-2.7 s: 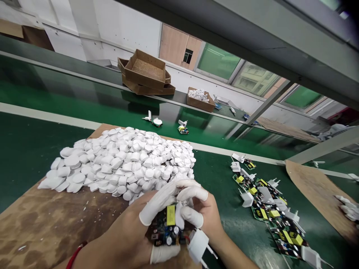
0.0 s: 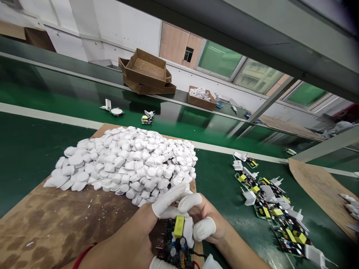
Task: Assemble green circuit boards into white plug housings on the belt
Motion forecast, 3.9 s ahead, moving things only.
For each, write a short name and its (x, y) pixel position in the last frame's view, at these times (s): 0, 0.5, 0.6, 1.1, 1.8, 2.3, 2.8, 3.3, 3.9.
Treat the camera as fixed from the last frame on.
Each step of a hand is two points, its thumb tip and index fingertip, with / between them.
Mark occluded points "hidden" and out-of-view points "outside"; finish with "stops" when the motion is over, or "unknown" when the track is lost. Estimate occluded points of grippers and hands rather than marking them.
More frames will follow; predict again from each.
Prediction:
green circuit board with white plug: (177, 242) (177, 241) (177, 241) (177, 240) (178, 216) (172, 178) (163, 120) stops
green circuit board with white plug: (240, 173) (240, 173) (240, 173) (240, 173) (240, 173) (240, 173) (240, 168) (239, 164) (174, 230)
small white pad: (188, 231) (188, 231) (188, 231) (188, 232) (187, 206) hidden hidden hidden hidden
left hand: outside/(198, 192) outside/(197, 194) outside/(197, 195) outside/(197, 193) (177, 232)/(187, 182) (182, 251)/(191, 206) (182, 259)/(193, 198) (185, 261)/(194, 220) (177, 203)/(192, 209)
right hand: (200, 243)/(183, 218) (196, 238)/(185, 222) (197, 236)/(186, 223) (193, 236)/(186, 222) (184, 231)/(184, 202) unknown

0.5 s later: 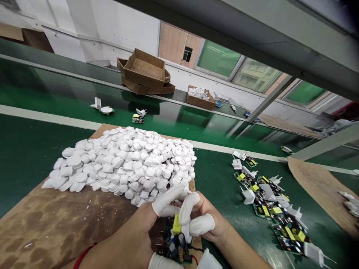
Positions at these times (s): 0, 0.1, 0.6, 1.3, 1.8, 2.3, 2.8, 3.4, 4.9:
green circuit board with white plug: (176, 241) (176, 240) (176, 239) (176, 215) (169, 177) (158, 120) stops
green circuit board with white plug: (240, 172) (240, 172) (240, 172) (240, 172) (240, 172) (239, 168) (238, 163) (171, 230) (172, 206)
small white pad: (186, 231) (186, 231) (186, 232) (185, 206) hidden hidden hidden hidden hidden
left hand: outside/(195, 194) outside/(195, 195) outside/(195, 192) (174, 232)/(185, 182) (180, 250)/(189, 206) (180, 259)/(191, 197) (183, 261)/(193, 219) (175, 203)/(190, 209) (176, 219)/(186, 189)
right hand: (194, 237)/(183, 222) (195, 236)/(184, 222) (191, 235)/(184, 222) (183, 231)/(182, 201) unknown

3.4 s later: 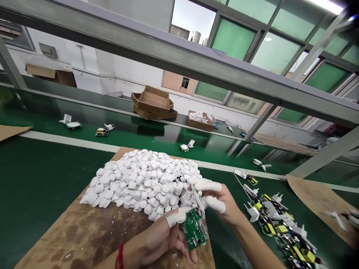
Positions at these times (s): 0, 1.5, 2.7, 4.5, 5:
green circuit board with white plug: (194, 227) (191, 213) (190, 231) (195, 229) (194, 229)
small white pad: hidden (199, 205) (199, 225) stops
left hand: (192, 211)/(203, 220) (195, 222)/(198, 202) (201, 250)/(205, 221) unknown
right hand: (206, 202)/(196, 190) (198, 213)/(198, 198) (203, 235)/(193, 212) (204, 209)/(180, 205) (197, 224)/(175, 215)

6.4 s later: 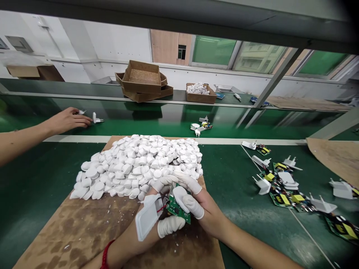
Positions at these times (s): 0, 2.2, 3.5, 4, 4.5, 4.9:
green circuit board with white plug: (178, 205) (178, 206) (182, 221) (171, 203) (159, 186) (176, 205)
small white pad: (181, 198) (182, 205) (188, 217) (174, 201) (164, 185) hidden
left hand: (189, 216)/(186, 180) (187, 221)/(188, 212) unknown
right hand: (181, 197)/(169, 176) (191, 212)/(170, 187) (196, 252)/(169, 191) (199, 178)/(185, 171) (189, 197)/(197, 199) (194, 195)/(195, 198)

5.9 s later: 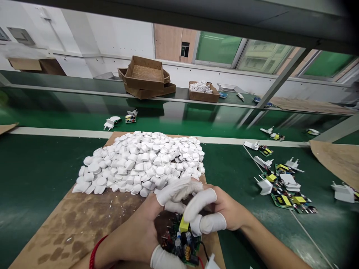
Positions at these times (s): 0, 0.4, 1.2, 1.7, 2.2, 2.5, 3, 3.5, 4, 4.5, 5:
green circuit board with white plug: (182, 239) (181, 242) (182, 245) (184, 248) (185, 248) (184, 241) (179, 239) (185, 210) (186, 216) (189, 201) (230, 154)
small white pad: (196, 225) (197, 227) (199, 232) (200, 236) (203, 241) (201, 235) (197, 226) (193, 202) (195, 208) hidden hidden
left hand: outside/(191, 181) outside/(184, 173) outside/(195, 193) outside/(194, 183) outside/(193, 175) outside/(191, 181) outside/(189, 191) (189, 228)/(181, 178) (195, 243)/(190, 181) (187, 226)/(190, 169) (188, 232)/(193, 176)
right hand: (207, 251)/(185, 217) (207, 266)/(186, 219) outside/(181, 263) outside/(183, 231) outside/(175, 245) outside/(184, 237) (206, 235)/(174, 212) (206, 182)/(187, 195) (195, 188)/(182, 196) (200, 194)/(195, 180) (238, 140)/(233, 139)

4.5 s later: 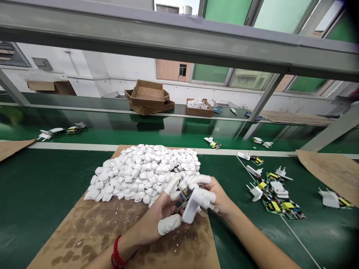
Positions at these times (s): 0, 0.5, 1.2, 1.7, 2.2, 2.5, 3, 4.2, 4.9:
green circuit board with white plug: (184, 198) (209, 159) (202, 141) stops
green circuit board with white plug: (256, 160) (256, 160) (249, 164) (218, 149) (177, 214) (196, 242) (182, 238) (177, 208) (178, 199)
small white pad: hidden hidden hidden hidden hidden hidden hidden (197, 176) (185, 188)
left hand: (183, 217)/(186, 176) (184, 221)/(189, 182) (187, 232)/(193, 219) (188, 218)/(189, 215) (183, 194)/(194, 222) (201, 242)/(204, 257) (194, 228)/(199, 243) (176, 191)/(193, 215) (176, 191)/(188, 203)
right hand: (194, 195)/(191, 185) (231, 151)/(227, 151) (242, 154)/(243, 155) (237, 143)/(232, 138) (191, 181)/(184, 172) (191, 185)/(182, 175) (189, 186)/(186, 177) (199, 175)/(197, 172) (192, 195)/(181, 186)

